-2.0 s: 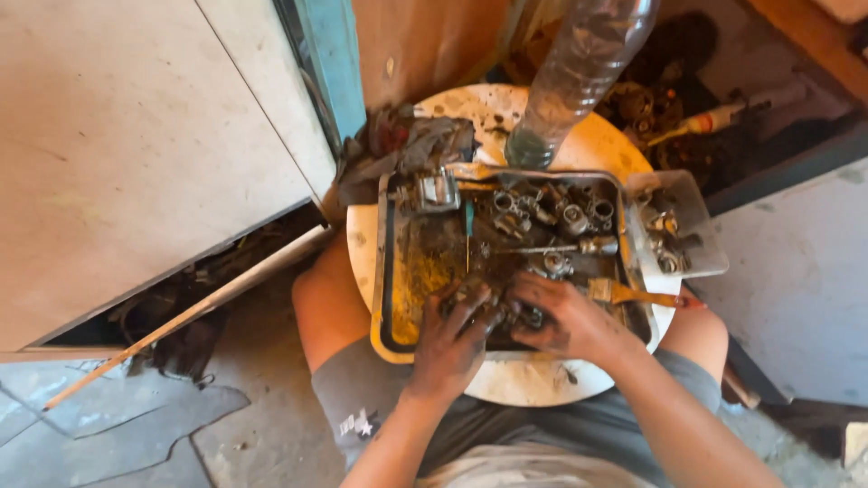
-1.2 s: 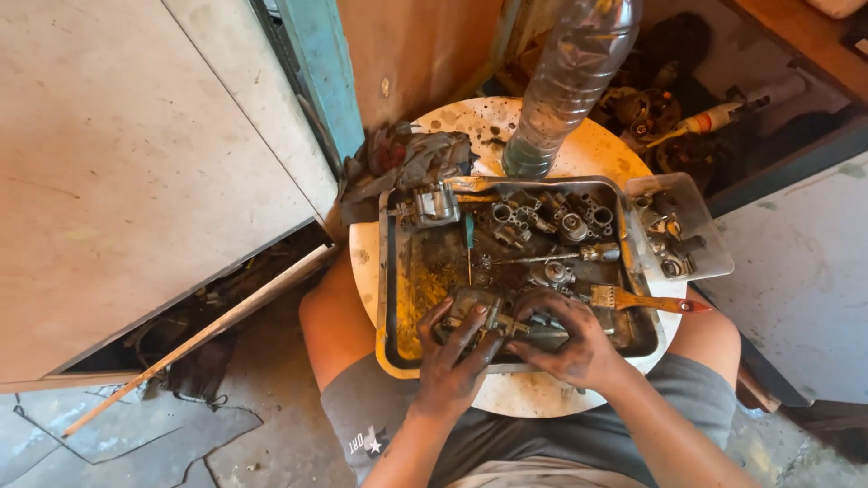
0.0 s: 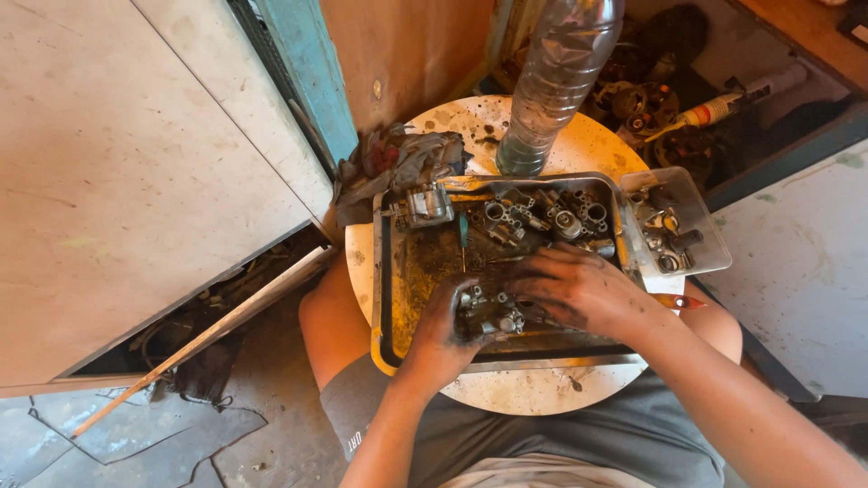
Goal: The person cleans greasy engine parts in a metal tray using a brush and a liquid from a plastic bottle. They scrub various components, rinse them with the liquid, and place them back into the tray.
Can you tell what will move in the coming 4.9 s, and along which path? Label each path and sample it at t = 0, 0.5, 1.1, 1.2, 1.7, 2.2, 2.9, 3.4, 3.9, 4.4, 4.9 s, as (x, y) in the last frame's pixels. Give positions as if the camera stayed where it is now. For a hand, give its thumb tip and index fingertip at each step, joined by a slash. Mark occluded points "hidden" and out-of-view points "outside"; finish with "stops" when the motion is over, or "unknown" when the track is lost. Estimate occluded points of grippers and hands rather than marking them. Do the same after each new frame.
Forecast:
left hand: (495, 331)/(477, 280) (487, 341)/(483, 281) (488, 330)/(476, 276) (486, 331)/(473, 277) (489, 337)/(475, 279) (492, 342)/(476, 282) (494, 350)/(471, 292) (495, 350)/(473, 291) (496, 356)/(475, 294) stops
right hand: (534, 304)/(512, 292) (534, 298)/(509, 292) (516, 285)/(507, 284) (517, 289)/(508, 284) (503, 293)/(505, 281) (494, 295)/(508, 302) (510, 309)/(508, 291) (513, 294)/(529, 313) (517, 305)/(534, 321) (518, 298)/(532, 317) (502, 323)/(491, 297)

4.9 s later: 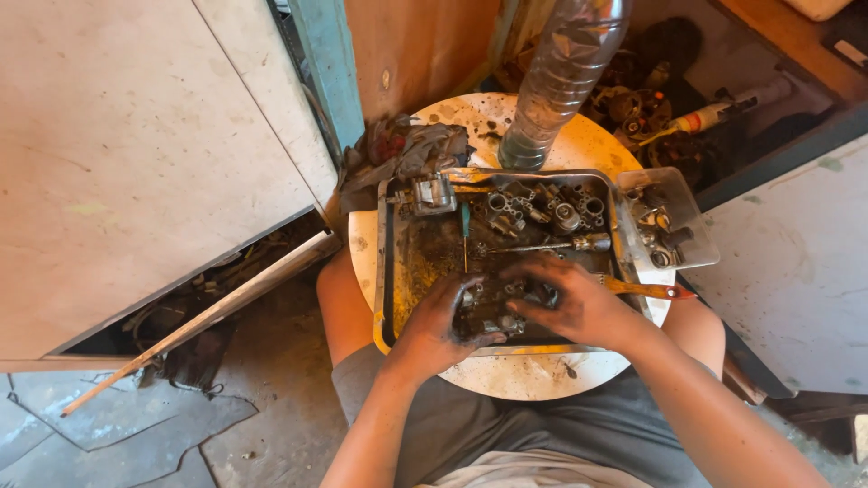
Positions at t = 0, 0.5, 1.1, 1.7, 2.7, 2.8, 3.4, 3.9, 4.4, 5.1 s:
greasy dark carburetor body: (487, 309) (482, 314) (496, 320) (497, 290) (476, 286) stops
left hand: (501, 339)/(485, 277) (500, 347)/(477, 282) (524, 353)/(486, 280) (515, 316)/(496, 274) (506, 310)/(473, 273) (507, 305)/(473, 270) (501, 314)/(473, 274) stops
right hand: (510, 303)/(500, 278) (501, 301)/(508, 287) (528, 313)/(528, 290) (513, 266)/(546, 289) (503, 277)/(486, 265) (520, 269)/(503, 264) (506, 280)/(494, 262) (496, 268)/(494, 252) (491, 268)/(519, 272) (496, 262)/(500, 255)

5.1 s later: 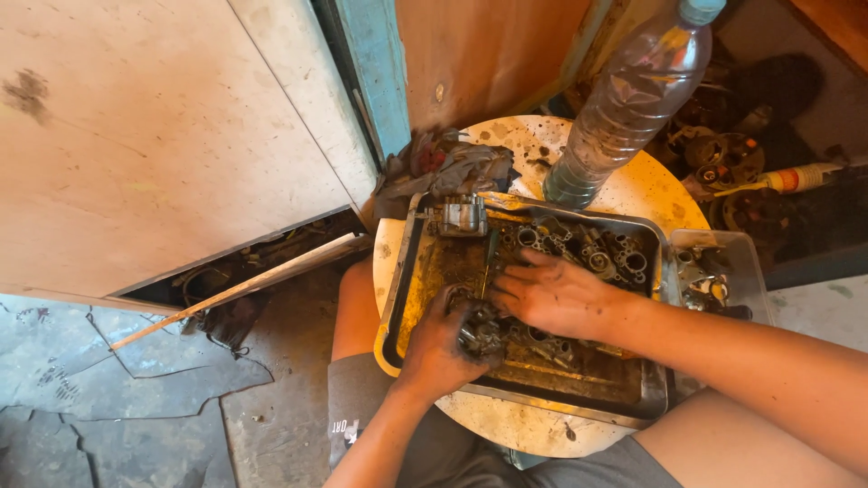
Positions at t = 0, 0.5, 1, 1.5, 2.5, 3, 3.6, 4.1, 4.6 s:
greasy dark carburetor body: (477, 329) (483, 329) (483, 330) (482, 341) (463, 352) (463, 336) (464, 331) (464, 301) (466, 306)
small brass carburetor jet: hidden hidden hidden hidden (533, 360) (539, 352) (544, 372) (540, 371) (541, 382)
left hand: (498, 357)/(480, 312) (499, 360)/(483, 313) (508, 361)/(487, 311) (505, 372)/(485, 316) (484, 372)/(470, 333) (481, 357)/(476, 318) (496, 345)/(482, 294) (483, 316)/(468, 277) (485, 320)/(469, 280)
right hand: (503, 306)/(509, 300) (531, 326)/(498, 302) (503, 306)/(527, 315) (504, 312)/(517, 318) (524, 374)/(533, 349) (548, 372)/(559, 346) (532, 383)/(542, 370) (530, 377)/(534, 370) (531, 386)/(535, 380)

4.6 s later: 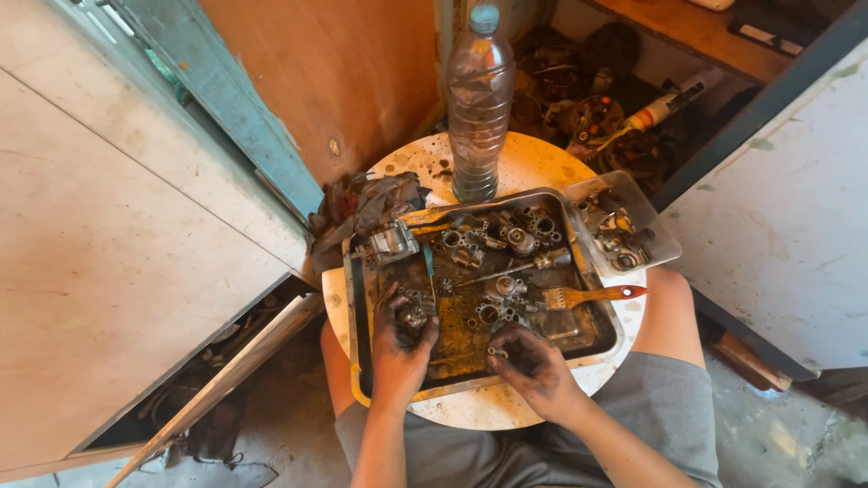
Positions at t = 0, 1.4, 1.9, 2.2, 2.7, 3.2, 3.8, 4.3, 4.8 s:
greasy dark carburetor body: (412, 314) (428, 310) (432, 318) (432, 315) (432, 312) (425, 313) (423, 317) (420, 318) (416, 321)
small brass carburetor jet: (498, 352) (501, 413) outside outside outside (428, 481) outside (421, 483) (424, 472)
left hand: (432, 320)/(408, 292) (447, 324)/(412, 290) (446, 332)/(421, 300) (444, 332)/(421, 301) (444, 331)/(424, 299) (437, 328)/(415, 299) (437, 333)/(412, 300) (436, 336)/(409, 298) (438, 342)/(400, 301)
right hand: (491, 359)/(492, 353) (502, 417)/(508, 412) outside outside outside (431, 486)/(433, 480) outside/(416, 487) (425, 487)/(432, 476) (420, 475)/(430, 471)

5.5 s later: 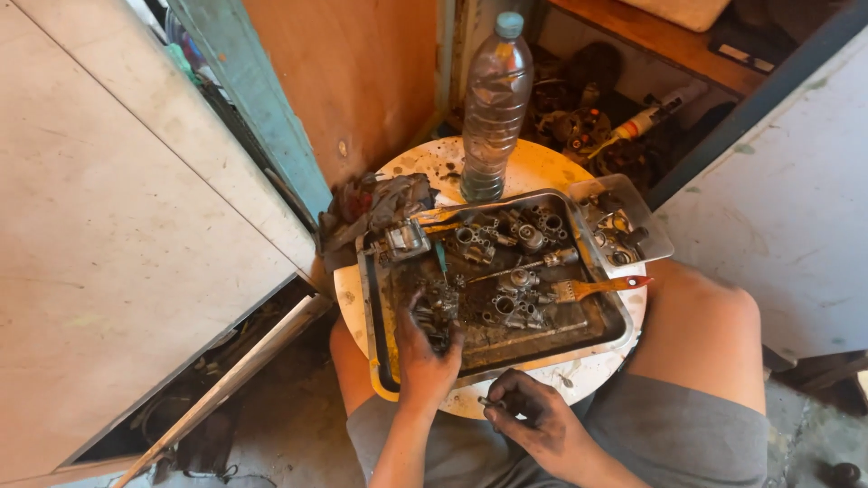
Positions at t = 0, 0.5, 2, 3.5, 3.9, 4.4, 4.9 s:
small brass carburetor jet: (487, 403) (507, 347) (517, 310) (490, 317) (493, 308) (497, 326) (497, 318)
paintbrush with orange and red handle: (594, 287) (594, 287) (594, 287) (597, 287) (624, 281) (561, 299) (575, 281)
left hand: (455, 324)/(422, 292) (452, 321)/(415, 290) (515, 318)/(514, 312) (484, 317)/(482, 310) (499, 327)/(492, 298) (506, 326)/(492, 318) (503, 326)/(493, 316)
right hand: (487, 408)/(494, 405) (506, 356)/(513, 350) (525, 316)/(528, 301) (623, 296)/(635, 288) (625, 273)/(620, 269) (577, 303)/(561, 293) (585, 286)/(573, 277)

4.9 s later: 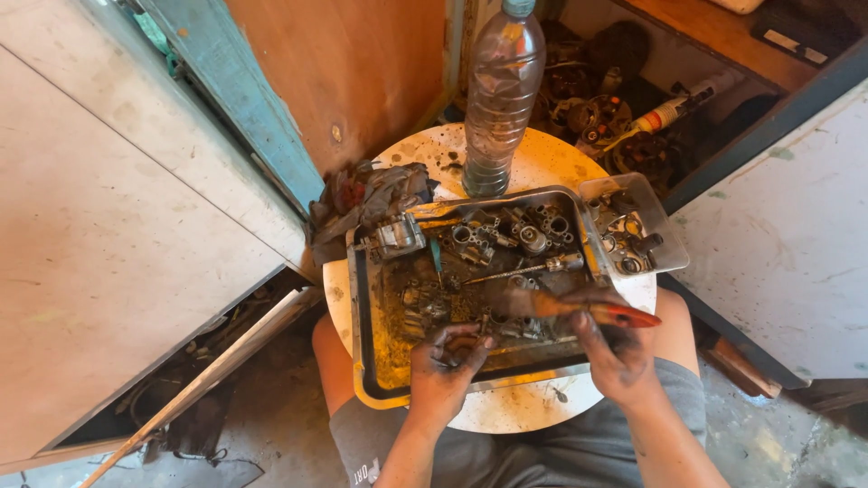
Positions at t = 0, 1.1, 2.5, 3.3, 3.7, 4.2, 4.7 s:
paintbrush with orange and red handle: (570, 308) (593, 332) stops
clear plastic bottle with blue cap: (502, 100) (502, 100) (641, 205) (635, 208) (638, 206) (661, 184) (661, 177)
left hand: (490, 345)/(481, 333) (467, 341)/(464, 317) (450, 310)/(493, 307) (446, 305)/(495, 300) (448, 290)/(494, 286) (444, 277)/(510, 256) (442, 276)/(508, 257)
right hand: (580, 315)/(567, 304) (558, 192)/(617, 125) (570, 272)/(511, 290) (570, 276)/(504, 288) (581, 273)/(513, 280) (595, 253)/(535, 263) (589, 247)/(531, 251)

